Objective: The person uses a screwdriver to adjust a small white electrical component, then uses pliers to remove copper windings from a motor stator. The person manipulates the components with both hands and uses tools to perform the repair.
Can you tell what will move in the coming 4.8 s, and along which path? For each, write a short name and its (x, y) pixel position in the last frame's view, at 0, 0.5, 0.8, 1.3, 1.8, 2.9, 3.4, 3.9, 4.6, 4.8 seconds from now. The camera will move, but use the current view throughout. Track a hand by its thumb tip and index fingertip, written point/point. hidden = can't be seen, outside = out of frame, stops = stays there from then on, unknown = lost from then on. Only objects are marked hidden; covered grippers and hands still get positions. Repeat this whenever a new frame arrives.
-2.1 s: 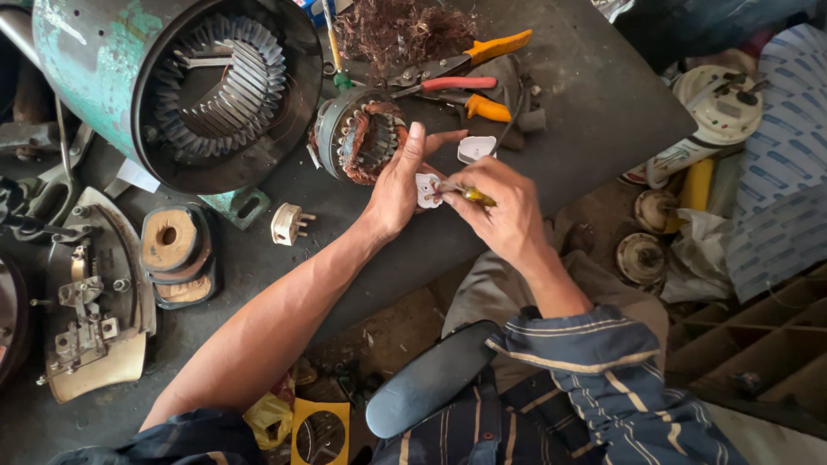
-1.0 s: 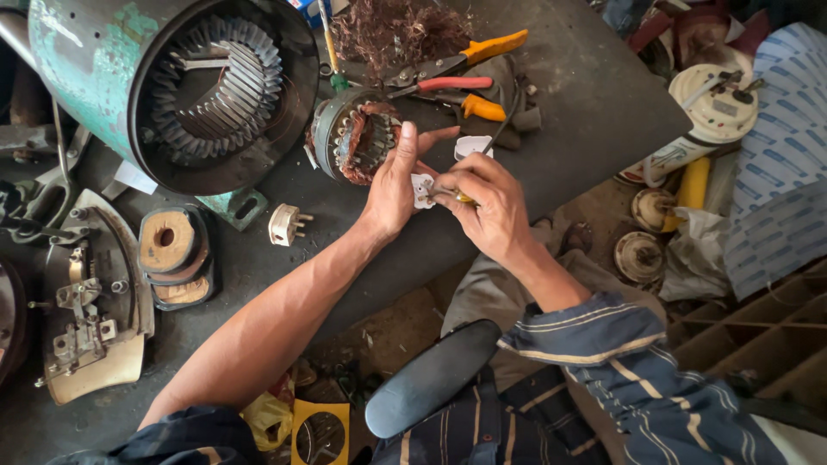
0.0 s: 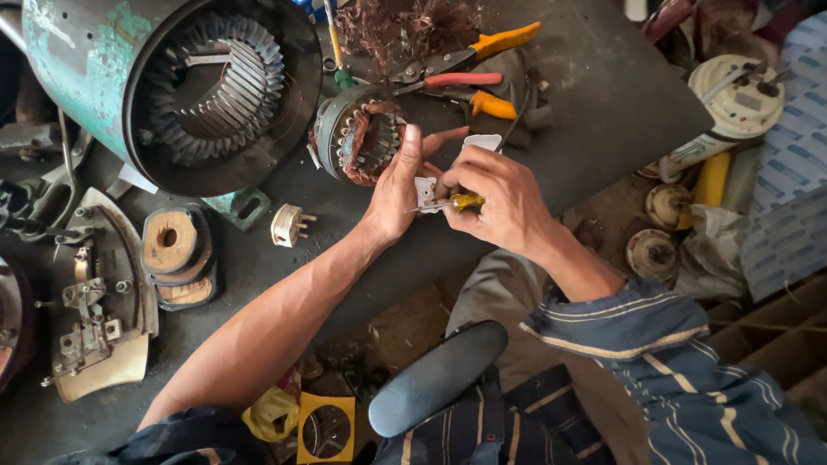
white electrical plug base: (428, 194) (421, 203) (423, 207) (435, 208) (440, 206) (452, 201) (453, 198) (454, 198) (452, 192) (451, 192)
yellow-handled screwdriver: (461, 200) (452, 205) (487, 208) (483, 215) (483, 211) (490, 201) (490, 211) (489, 210) (483, 207) (481, 204)
black cable with red wires and grey sleeve: (509, 132) (509, 134) (515, 133) (522, 137) (520, 135) (525, 127) stops
left hand: (407, 129)/(463, 133) (398, 138)/(452, 139) (395, 153)/(446, 141) (457, 242)/(443, 129) (448, 225)/(443, 122) (456, 226)/(451, 117) (458, 221)/(450, 110) (456, 221)/(450, 113) (455, 217)/(444, 106) (455, 215)/(442, 105)
right hand: (450, 208)/(446, 190) (441, 215)/(439, 197) (457, 203)/(459, 189) (460, 215)/(467, 202) (460, 207)/(466, 196) (459, 200)/(479, 193) (472, 208)/(472, 194) (474, 208)/(470, 194) stops

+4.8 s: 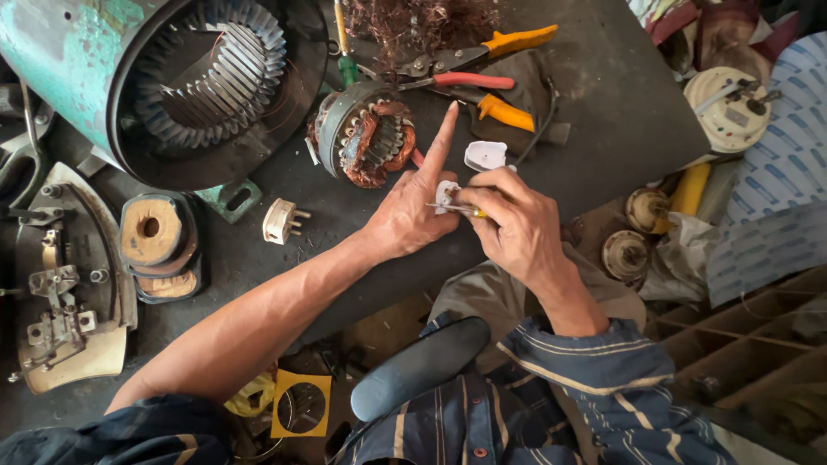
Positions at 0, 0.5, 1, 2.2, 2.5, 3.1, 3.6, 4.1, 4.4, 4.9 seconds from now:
yellow-handled screwdriver: (476, 212) (481, 205) (484, 192) (514, 235) (513, 232) (530, 232) (533, 195) (519, 184) stops
left hand: (448, 218)/(446, 106) (446, 214)/(448, 101) (450, 212)/(451, 97) (454, 212)/(465, 108) (450, 213)/(466, 109) (460, 213)/(463, 112) (460, 217)/(465, 115) (461, 221)/(464, 117) stops
right hand: (470, 213)/(462, 196) (463, 205)/(463, 191) (465, 195)/(470, 182) (510, 238)/(518, 226) (507, 232)/(517, 222) (517, 238)/(547, 215) (528, 195)/(576, 172) (526, 178)/(569, 142) (526, 174)/(564, 135) (525, 178)/(559, 140)

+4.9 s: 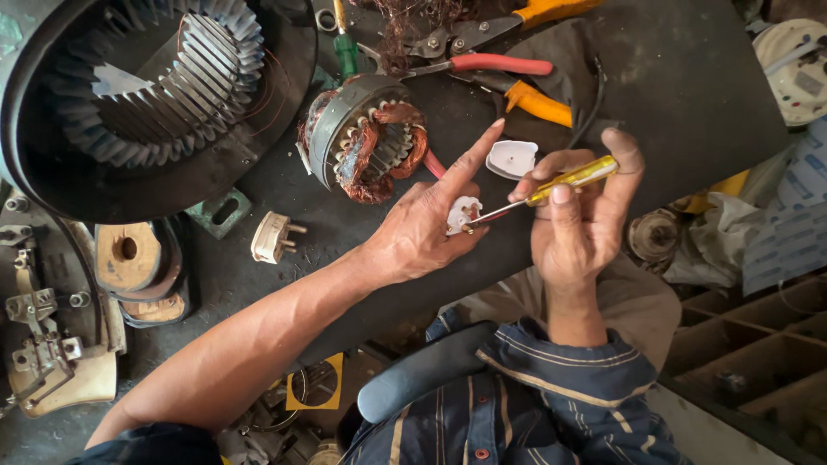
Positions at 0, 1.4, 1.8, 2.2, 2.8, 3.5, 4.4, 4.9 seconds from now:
yellow-handled screwdriver: (547, 191) (562, 233) (556, 240) (549, 240) (541, 241) (537, 243) (535, 247) (529, 245)
left hand: (478, 232)/(487, 118) (476, 227)/(475, 99) (473, 227)/(477, 99) stops
right hand: (560, 185)/(606, 140) (560, 230)/(635, 225) (553, 239)/(626, 233) (542, 239)/(610, 236) (533, 241)/(598, 241) (515, 234)/(582, 227) (534, 255)/(586, 243) (525, 251)/(539, 243)

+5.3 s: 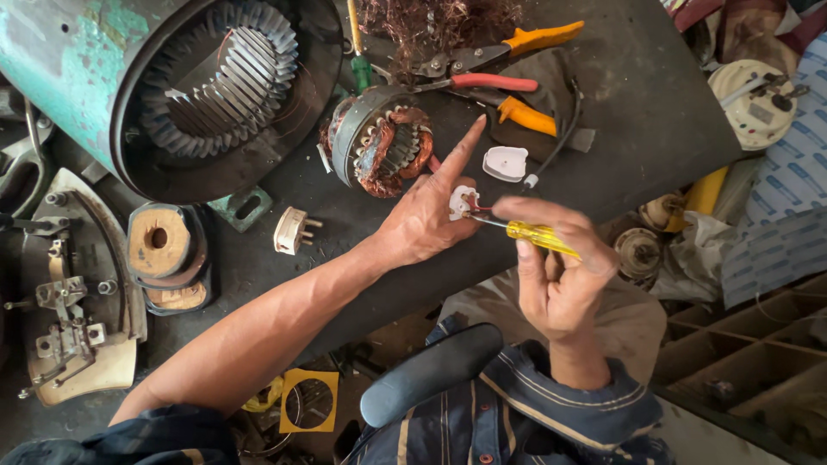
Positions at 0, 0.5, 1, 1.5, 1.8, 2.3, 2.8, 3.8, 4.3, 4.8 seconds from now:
yellow-handled screwdriver: (521, 231) (515, 244) (522, 237) (528, 241) (535, 248) (556, 250) (533, 230) (496, 185) stops
left hand: (469, 227)/(477, 114) (470, 225)/(475, 111) (468, 224)/(474, 112) (464, 222)/(466, 114) (467, 219)/(471, 107) (474, 214)/(473, 107) (477, 205)/(477, 119) (461, 206)/(469, 115) stops
right hand: (522, 243)/(565, 225) (502, 242)/(552, 230) (512, 243)/(564, 230) (507, 237)/(556, 225) (509, 235)/(562, 226) (527, 230)/(583, 226) (519, 225)/(539, 230) (490, 205)/(498, 185) (474, 211)/(483, 192) (488, 209)/(490, 193)

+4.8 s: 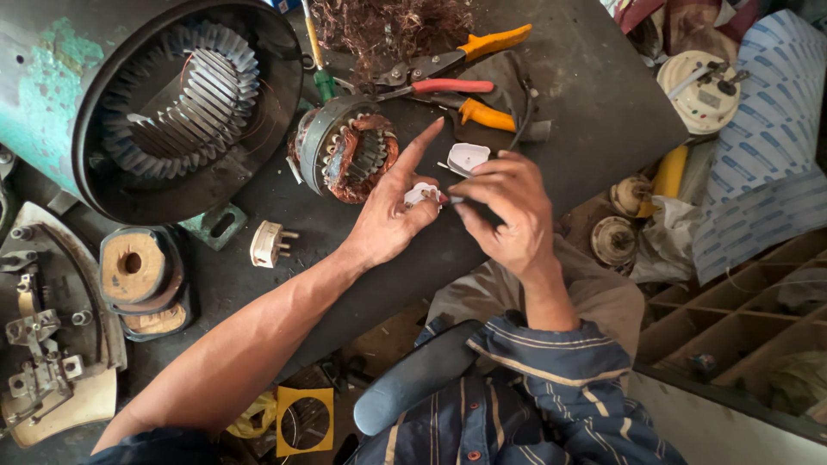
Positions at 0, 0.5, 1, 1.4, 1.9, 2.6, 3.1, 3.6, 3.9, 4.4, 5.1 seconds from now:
black cable with red wires and grey sleeve: (514, 141) (515, 142) (508, 137) (503, 136) (506, 143) stops
right hand: (459, 205)/(459, 190) (462, 209)/(464, 194) (453, 197)/(459, 188) (436, 200)/(440, 185) (450, 201)/(452, 188) (445, 209)/(450, 193) (448, 206)/(452, 196) (442, 203)/(445, 191) (439, 202)/(444, 192) (435, 206)/(439, 198) (452, 214)/(440, 194)

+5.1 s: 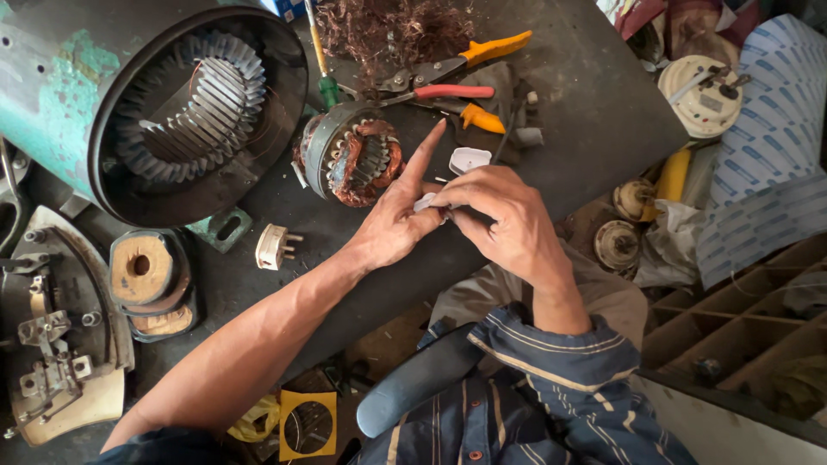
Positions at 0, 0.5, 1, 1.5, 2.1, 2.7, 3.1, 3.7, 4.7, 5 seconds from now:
left hand: (432, 222)/(436, 122) (427, 223)/(433, 120) (431, 221)/(430, 115) (433, 217)/(431, 118) (434, 216)/(429, 116) (433, 199)/(435, 125) (437, 209)/(435, 123) (446, 206)/(435, 123) (438, 214)/(447, 126) (438, 218)/(445, 124)
right hand: (454, 218)/(442, 198) (444, 211)/(432, 197) (439, 204)/(431, 192) (442, 205)/(431, 187) (442, 200)/(440, 184) (447, 201)/(447, 193) (445, 204)/(452, 193) (454, 208)/(457, 199) (455, 220)/(459, 213) (450, 214)/(453, 206)

